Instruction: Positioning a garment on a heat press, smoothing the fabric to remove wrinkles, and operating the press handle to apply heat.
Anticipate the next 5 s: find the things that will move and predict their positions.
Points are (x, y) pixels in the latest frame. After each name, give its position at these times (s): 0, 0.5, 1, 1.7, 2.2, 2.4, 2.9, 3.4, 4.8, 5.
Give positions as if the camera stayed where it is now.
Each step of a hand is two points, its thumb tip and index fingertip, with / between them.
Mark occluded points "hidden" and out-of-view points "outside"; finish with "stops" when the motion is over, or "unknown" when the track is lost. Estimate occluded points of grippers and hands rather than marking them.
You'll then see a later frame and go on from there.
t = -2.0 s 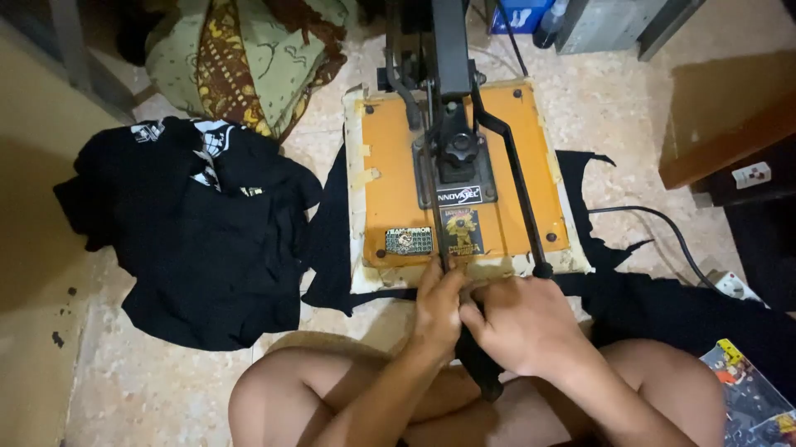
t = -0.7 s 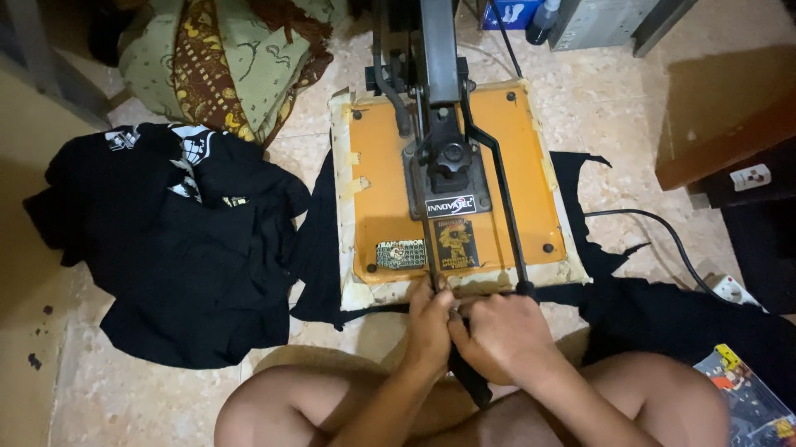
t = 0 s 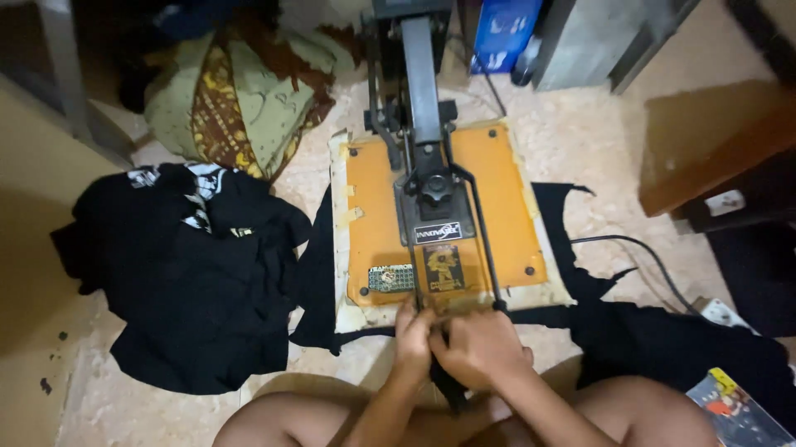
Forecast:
black cloth-wrapped heat press handle: (455, 330) (455, 333) (457, 328) (456, 326) (453, 330) (457, 343) (464, 338) stops
left hand: (432, 308)/(431, 291) (433, 310)/(438, 298) (431, 312)/(437, 299) (431, 312)/(434, 305) (434, 293)/(431, 292) (447, 282)/(415, 266) (450, 270)/(408, 251) (452, 269)/(413, 252) stops
right hand: (432, 333)/(454, 351) (427, 332)/(464, 361) (431, 330)/(464, 361) (428, 330)/(462, 357) (464, 309)/(445, 316) (462, 262)/(464, 244) (421, 198)/(456, 177) (423, 198)/(452, 170) (432, 200)/(455, 169) (435, 202)/(456, 167)

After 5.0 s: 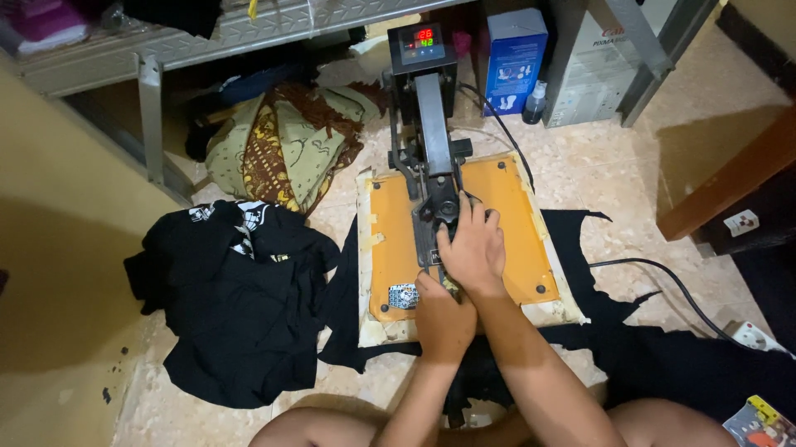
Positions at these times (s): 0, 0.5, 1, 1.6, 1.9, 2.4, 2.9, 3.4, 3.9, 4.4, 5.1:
left hand: (462, 292)/(428, 274) (465, 295)/(429, 276) (445, 302)/(423, 275) (434, 292)/(448, 299) (464, 357)/(448, 332) (467, 390)/(465, 368) (460, 383)/(457, 357) (469, 396)/(468, 372) (461, 401)/(465, 394) (470, 393)/(470, 391) (452, 395)/(455, 397)
right hand: (443, 228)/(462, 197) (436, 229)/(462, 194) (462, 288)/(478, 246) (485, 333)/(474, 321) (492, 338)/(521, 298) (482, 407)/(502, 358) (485, 430)/(505, 436) (476, 396)/(504, 421) (476, 410)/(504, 437) (471, 397)/(491, 398) (471, 430)/(477, 434)

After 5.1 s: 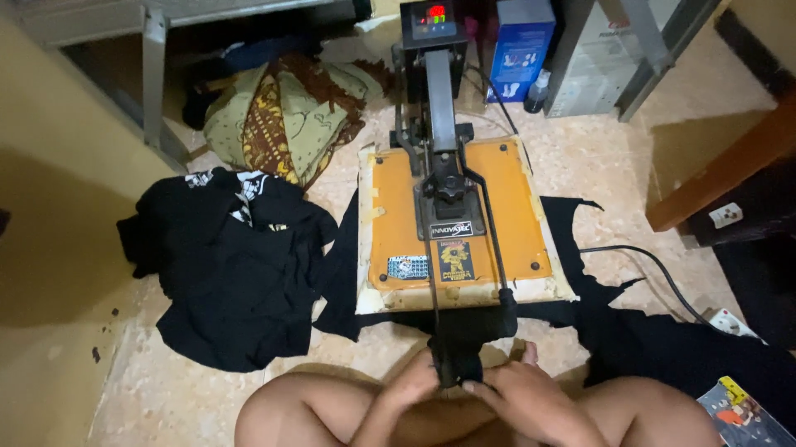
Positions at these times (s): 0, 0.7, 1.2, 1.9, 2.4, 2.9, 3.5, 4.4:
left hand: (444, 360)/(447, 363) (463, 336)/(472, 324) (464, 341)/(463, 328) (469, 346)/(461, 330) (467, 345)/(460, 330) (474, 344)/(466, 331) (460, 308)/(450, 328) (462, 285)/(448, 248)
right hand: (466, 386)/(469, 392) (479, 342)/(479, 334) (486, 342)/(490, 339) (480, 331)/(486, 326) (476, 330)/(483, 334) (474, 331)/(489, 331) (459, 288)/(460, 283) (493, 281)/(497, 237)

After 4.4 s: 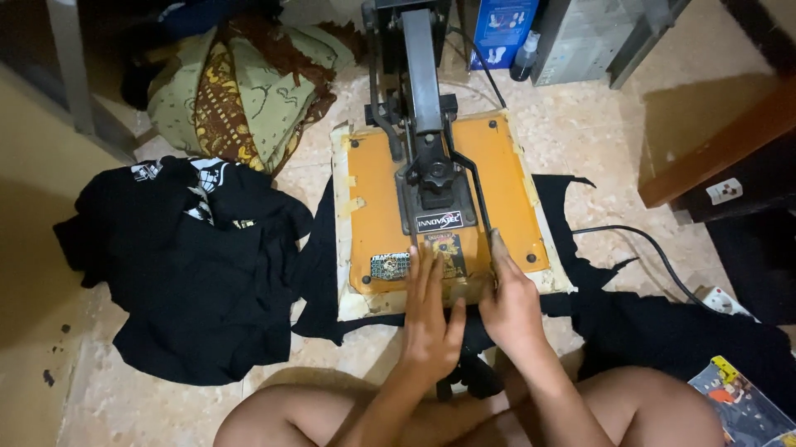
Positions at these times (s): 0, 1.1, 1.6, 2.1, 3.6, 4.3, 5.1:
left hand: (461, 297)/(441, 251) (460, 182)/(433, 151) (431, 172)/(428, 154) (432, 166)/(427, 159) (422, 169)/(421, 171) (421, 168)/(412, 164) (436, 282)/(433, 271)
right hand: (490, 282)/(495, 233) (484, 238)/(485, 227) (446, 192)/(459, 173) (445, 190)/(455, 160) (443, 185)/(459, 164) (442, 183)/(456, 154) (417, 179)/(465, 164)

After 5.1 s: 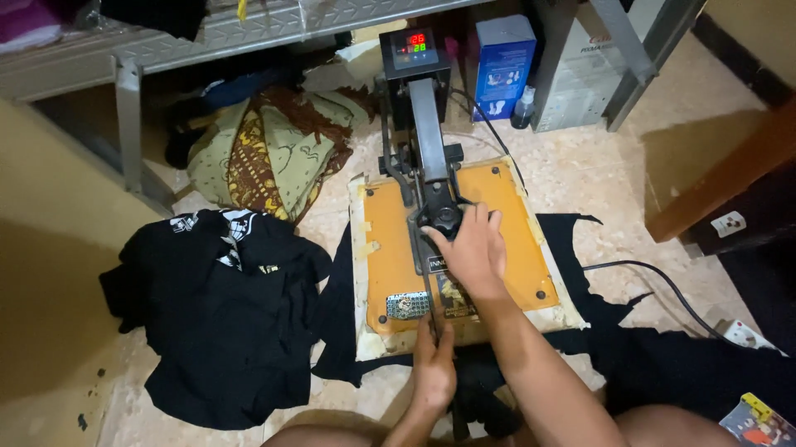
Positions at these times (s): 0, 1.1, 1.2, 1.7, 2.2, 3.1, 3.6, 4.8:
right hand: (424, 226)/(468, 211) (437, 232)/(445, 202) (437, 229)/(448, 206) (429, 227)/(457, 203) (433, 228)/(450, 201) (433, 228)/(457, 199) (427, 227)/(464, 210) (427, 228)/(467, 219)

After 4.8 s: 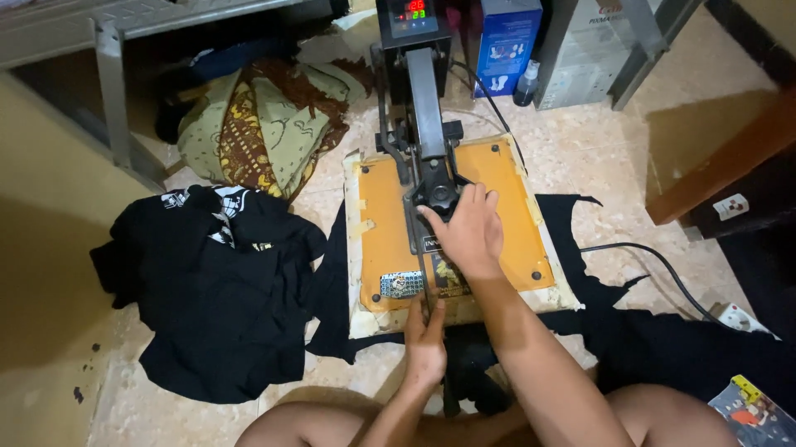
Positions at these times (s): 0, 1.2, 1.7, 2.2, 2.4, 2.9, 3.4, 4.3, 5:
left hand: (440, 302)/(438, 288) (427, 232)/(423, 235) stops
right hand: (421, 205)/(463, 196) (425, 207)/(454, 190) (430, 211)/(449, 187) (444, 211)/(448, 182) (448, 212)/(448, 183) (437, 217)/(460, 186) (430, 214)/(457, 188) (439, 216)/(447, 182) (428, 212)/(452, 184)

